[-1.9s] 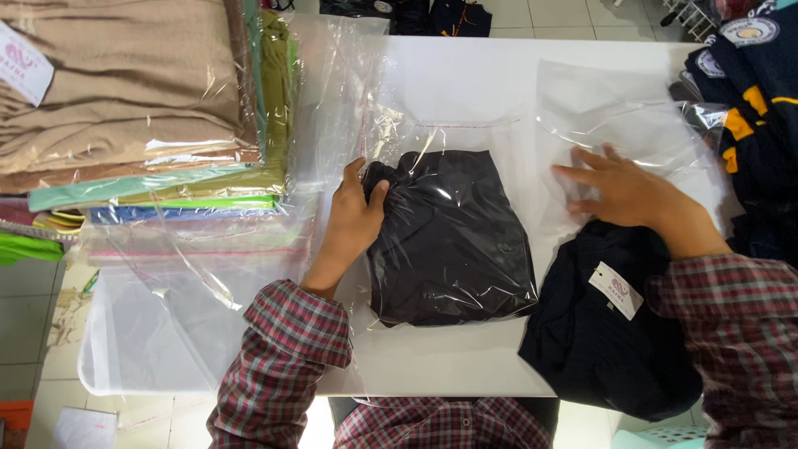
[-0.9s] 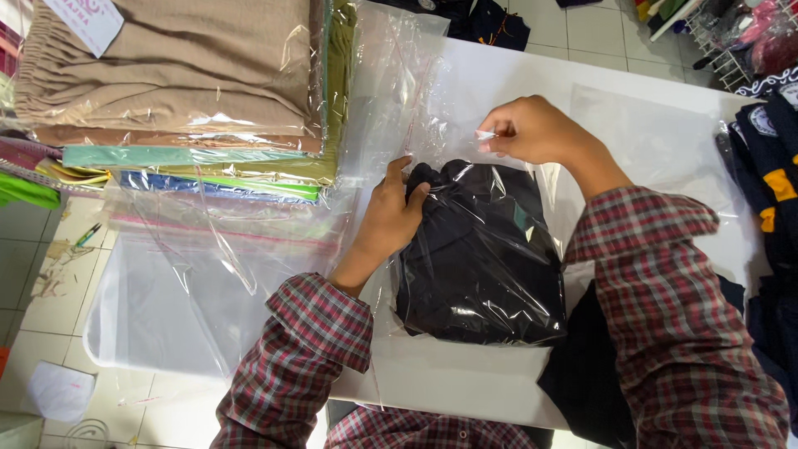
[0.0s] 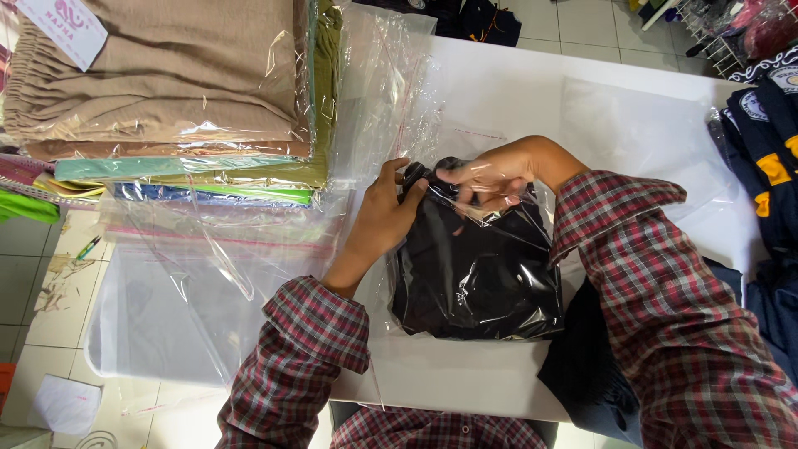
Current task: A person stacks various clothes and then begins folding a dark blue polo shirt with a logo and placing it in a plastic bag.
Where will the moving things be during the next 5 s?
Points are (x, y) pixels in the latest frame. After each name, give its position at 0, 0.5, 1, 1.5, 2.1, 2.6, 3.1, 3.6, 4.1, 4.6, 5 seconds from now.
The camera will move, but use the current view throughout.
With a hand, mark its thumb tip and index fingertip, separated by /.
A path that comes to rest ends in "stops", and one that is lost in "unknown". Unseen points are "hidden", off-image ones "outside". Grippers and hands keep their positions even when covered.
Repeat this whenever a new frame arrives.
dark folded garment in a clear plastic bag: (474, 256) (477, 253) (474, 246) (470, 244) (468, 252) (474, 255) (476, 258) (481, 275) (479, 267) (489, 282) (491, 282)
left hand: (421, 179)/(405, 161) (406, 158)/(414, 166) (423, 178)/(402, 158) (423, 198)/(405, 161) (423, 194)/(407, 162) (482, 246)/(475, 194) (460, 217)/(442, 176) (470, 253)/(445, 206) (502, 218)/(474, 174) (567, 155)/(569, 154) (570, 158)/(558, 159)
right hand: (438, 179)/(461, 225) (452, 150)/(419, 195) (488, 115)/(467, 157) (453, 255)/(445, 251) (439, 318)/(415, 282) (450, 346)/(442, 289) (481, 272)/(474, 230) (535, 176)/(554, 173) (565, 171)/(560, 166) (565, 160)/(560, 154) (575, 163)/(566, 159)

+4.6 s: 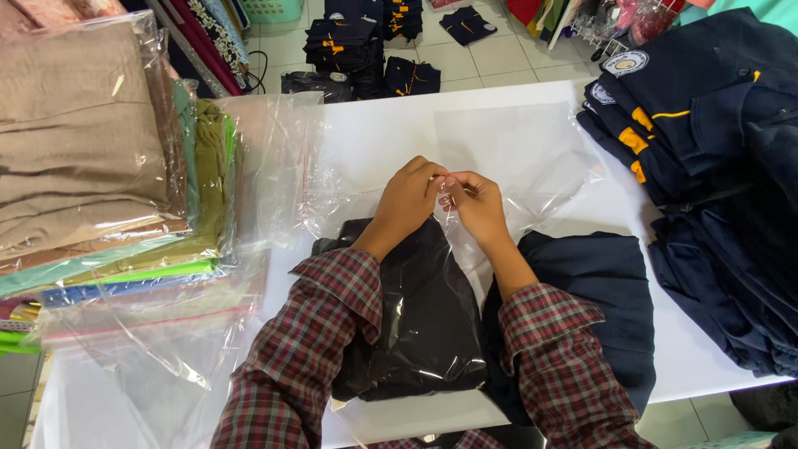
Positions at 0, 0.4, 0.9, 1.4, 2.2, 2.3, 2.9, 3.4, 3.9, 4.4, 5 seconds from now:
dark folded garment in a clear plastic bag: (409, 307) (410, 307) (408, 305) (406, 305) (400, 300) (398, 298) (395, 298) (395, 298) (400, 299) (399, 297) (395, 293)
left hand: (441, 178)/(444, 176) (444, 179)/(437, 183) (448, 179)/(440, 181) (440, 176)/(433, 173) (377, 177)/(371, 177) (362, 164)/(357, 167) (221, 95)/(226, 98) (282, 205)/(278, 214) (307, 264)/(305, 259) (323, 200)/(315, 194) (314, 200)/(314, 204)
right hand: (444, 182)/(440, 178) (453, 182)/(445, 180) (456, 185)/(448, 186) (452, 186)/(442, 185) (458, 183)/(450, 183) (459, 182)/(452, 182) (460, 180)/(453, 180) (462, 181)/(455, 180) (459, 181)/(456, 180) (451, 190)/(458, 185) (452, 190)/(459, 190)

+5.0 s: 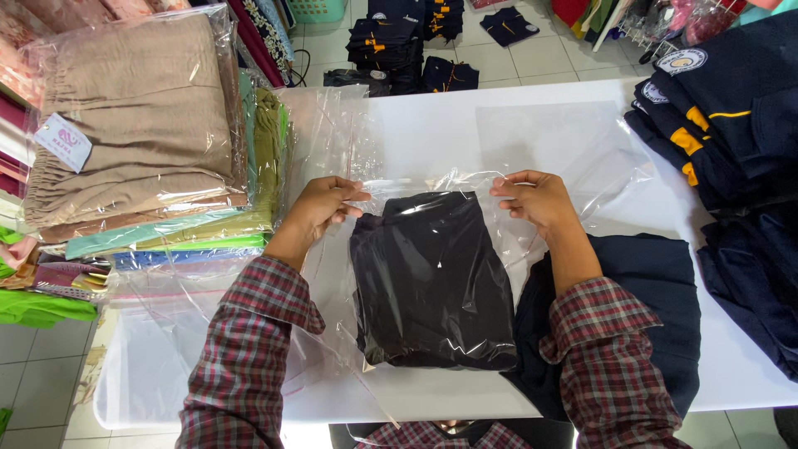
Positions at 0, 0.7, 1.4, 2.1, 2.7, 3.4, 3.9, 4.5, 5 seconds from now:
dark folded garment in a clear plastic bag: (431, 281) (430, 275) (430, 273) (433, 274) (428, 277) (430, 271) (427, 299) (429, 320) (425, 325)
left hand: (360, 186)/(358, 190) (359, 180)/(360, 187) (358, 199)/(349, 191) (426, 235)/(416, 203) (428, 244)/(414, 214) (390, 264)/(378, 244) (358, 302)/(367, 285) (421, 325)/(409, 277) (415, 323)/(400, 277)
right hand: (495, 183)/(502, 183) (490, 187)/(496, 187) (500, 199)/(499, 182) (435, 230)/(428, 194) (428, 245)/(421, 214) (463, 274)/(484, 252) (497, 291)/(476, 267) (424, 327)/(424, 283) (432, 328)/(430, 283)

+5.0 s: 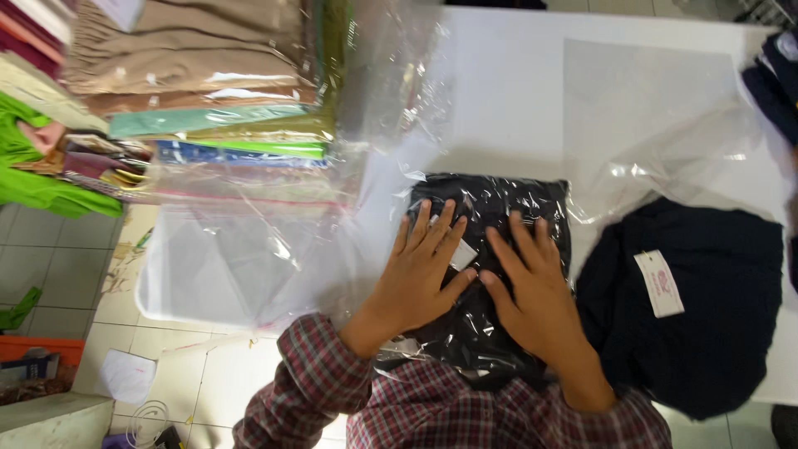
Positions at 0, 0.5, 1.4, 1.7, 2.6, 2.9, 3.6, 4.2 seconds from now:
dark folded garment in a clear plastic bag: (480, 274) (488, 270) outside outside outside outside (216, 1) outside
left hand: (470, 271)/(461, 220) (447, 262)/(413, 234) outside outside outside outside outside outside
right hand: (487, 278)/(492, 232) (529, 268)/(562, 227) outside outside outside outside outside outside

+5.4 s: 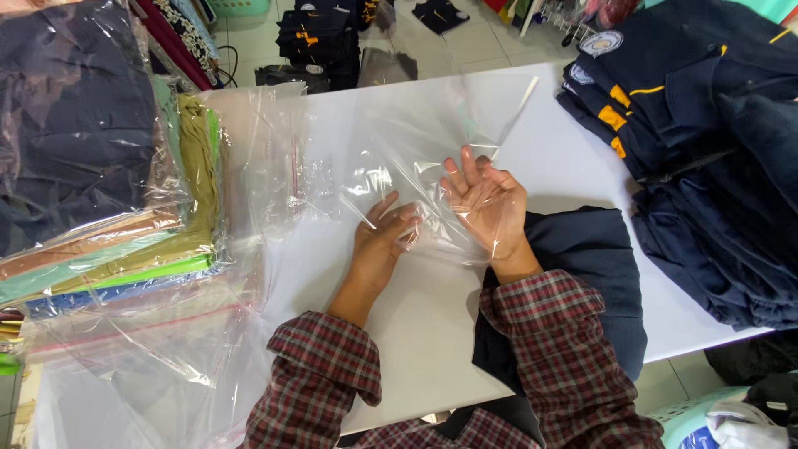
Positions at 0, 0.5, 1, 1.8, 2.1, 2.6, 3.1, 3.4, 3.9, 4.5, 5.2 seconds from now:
empty clear plastic bag: (436, 168) (389, 190) (405, 191) (398, 195) (399, 182) (404, 175) (402, 175) (375, 191) (379, 182) (341, 225) (362, 202)
left hand: (408, 218)/(398, 201) (374, 201)/(363, 214) (391, 217)/(368, 200) (380, 211)/(366, 222) (355, 205)/(349, 226) (350, 201)/(349, 224) (421, 224)/(419, 220) (400, 206)/(341, 174) (303, 197)/(350, 166) (337, 204)/(319, 167) (385, 241)/(374, 195)
right hand: (487, 172)/(484, 170) (474, 175)/(488, 155) (443, 193)/(438, 188) (442, 199)/(459, 217) (452, 191)/(457, 176) (464, 175)/(477, 197) (434, 192)/(437, 175) (407, 233)/(388, 230) (362, 289)/(345, 307) (358, 325)/(350, 349) (451, 272)/(431, 215)

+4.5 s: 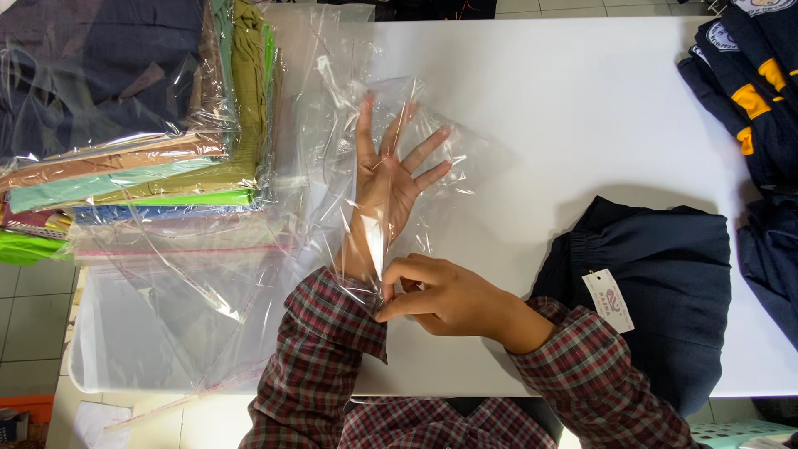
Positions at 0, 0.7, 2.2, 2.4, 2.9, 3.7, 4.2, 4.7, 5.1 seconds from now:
navy folded garment with a white tag: (638, 294) (638, 294) (640, 317) (658, 324) (651, 327) (625, 311) (656, 320) (653, 317) (673, 336)
empty clear plastic bag: (393, 181) (419, 156) (423, 174) (423, 174) (423, 174) (423, 174) (530, 97) (522, 160) (542, 177)
left hand: (391, 154)/(377, 107) (435, 204)/(433, 150) (634, 284)/(625, 238) (669, 262)/(649, 231) (684, 283)/(690, 230) (456, 225)/(501, 231) (389, 74)/(377, 91) (446, 219)/(435, 235) (470, 191)/(433, 138)
right hand: (393, 294)/(382, 318) (516, 260)/(505, 187) (667, 298)/(669, 265) (662, 291)/(672, 252) (620, 308)/(649, 260) (632, 316)/(647, 277) (664, 329)/(683, 287) (667, 323)/(690, 287) (682, 351)/(707, 301)

